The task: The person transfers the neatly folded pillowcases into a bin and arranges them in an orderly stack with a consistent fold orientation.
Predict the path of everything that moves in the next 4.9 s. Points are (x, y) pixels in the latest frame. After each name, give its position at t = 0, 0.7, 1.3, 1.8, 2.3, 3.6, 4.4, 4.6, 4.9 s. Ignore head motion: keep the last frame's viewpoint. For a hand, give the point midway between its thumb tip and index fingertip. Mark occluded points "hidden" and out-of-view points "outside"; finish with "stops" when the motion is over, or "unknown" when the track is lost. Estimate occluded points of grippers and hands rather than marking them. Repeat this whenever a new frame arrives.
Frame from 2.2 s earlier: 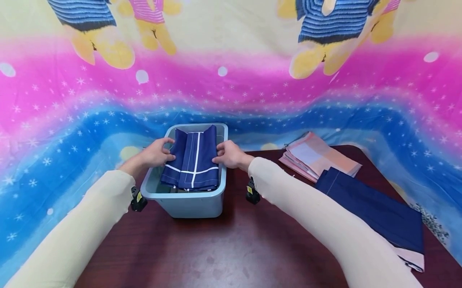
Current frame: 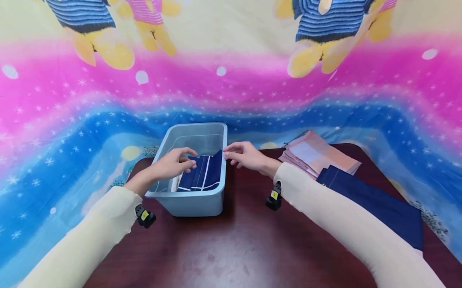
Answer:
left hand: (198, 158) (207, 161) (215, 161) (227, 164) (237, 166) (265, 184) (263, 199) (262, 201) (260, 202)
right hand: (227, 153) (245, 160) (257, 164) (266, 163) (277, 162) (310, 166) (333, 170) (338, 172) (346, 174)

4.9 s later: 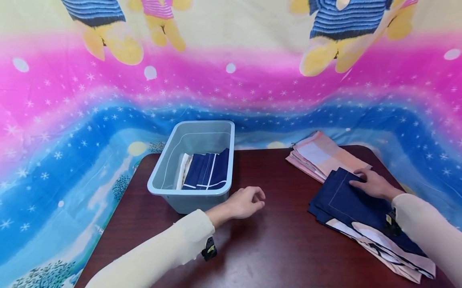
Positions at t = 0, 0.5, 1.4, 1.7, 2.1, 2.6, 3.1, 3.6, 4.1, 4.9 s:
navy pillowcase with peach print: (365, 216) (362, 215) (355, 214) (344, 213) (333, 208) (321, 204) (306, 202) (298, 202) (298, 203) (293, 203)

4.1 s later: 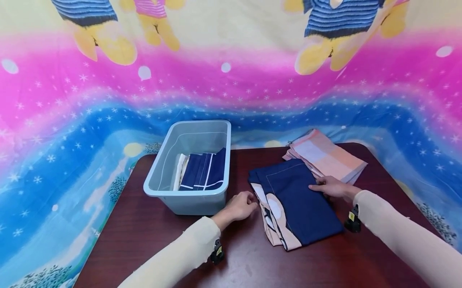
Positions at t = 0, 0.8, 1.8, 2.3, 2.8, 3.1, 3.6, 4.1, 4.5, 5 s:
left hand: (258, 201) (258, 195) (268, 195) (264, 192) stops
right hand: (314, 190) (305, 192) (305, 192) (304, 191) (306, 191) (310, 191) (308, 192) stops

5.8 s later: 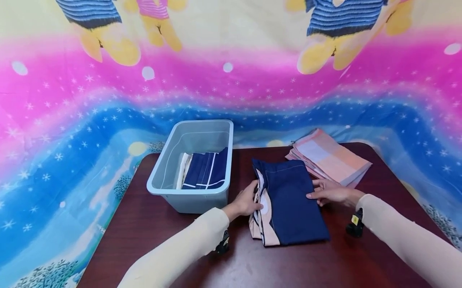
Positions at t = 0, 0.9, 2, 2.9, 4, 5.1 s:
navy pillowcase with peach print: (288, 201) (289, 190) (291, 178) (275, 171) (253, 164) (231, 156)
left hand: (264, 193) (262, 182) (260, 167) (245, 156) (224, 148) (206, 140)
right hand: (307, 191) (314, 179) (316, 159) (305, 149) (282, 144) (263, 137)

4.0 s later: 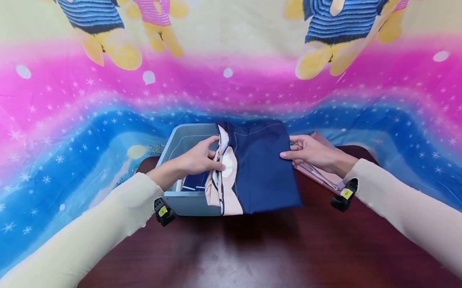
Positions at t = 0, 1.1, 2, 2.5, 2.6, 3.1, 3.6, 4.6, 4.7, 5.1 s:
navy pillowcase with peach print: (253, 166) (231, 159) (212, 154) (202, 150) (200, 149) (196, 149) (193, 156) (196, 160) stops
left hand: (225, 151) (207, 143) (191, 137) (184, 134) (182, 133) (176, 132) (175, 138) (180, 145) stops
right hand: (281, 147) (262, 140) (243, 136) (233, 134) (232, 133) (222, 134) (222, 139) (220, 143) stops

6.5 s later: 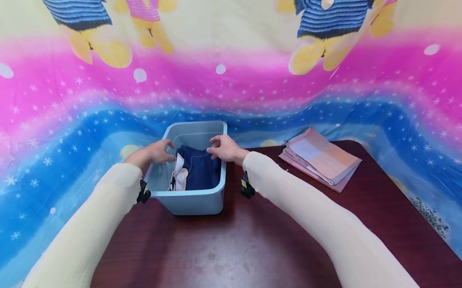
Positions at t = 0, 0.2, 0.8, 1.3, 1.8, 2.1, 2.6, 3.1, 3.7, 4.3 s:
left hand: (177, 153) (177, 153) (178, 152) (185, 156) (193, 159) (199, 158) (217, 157) (237, 158) (257, 165) (270, 178)
right hand: (210, 145) (210, 146) (213, 146) (232, 148) (245, 158) (253, 159) (265, 157) (278, 152) (293, 152) (302, 156)

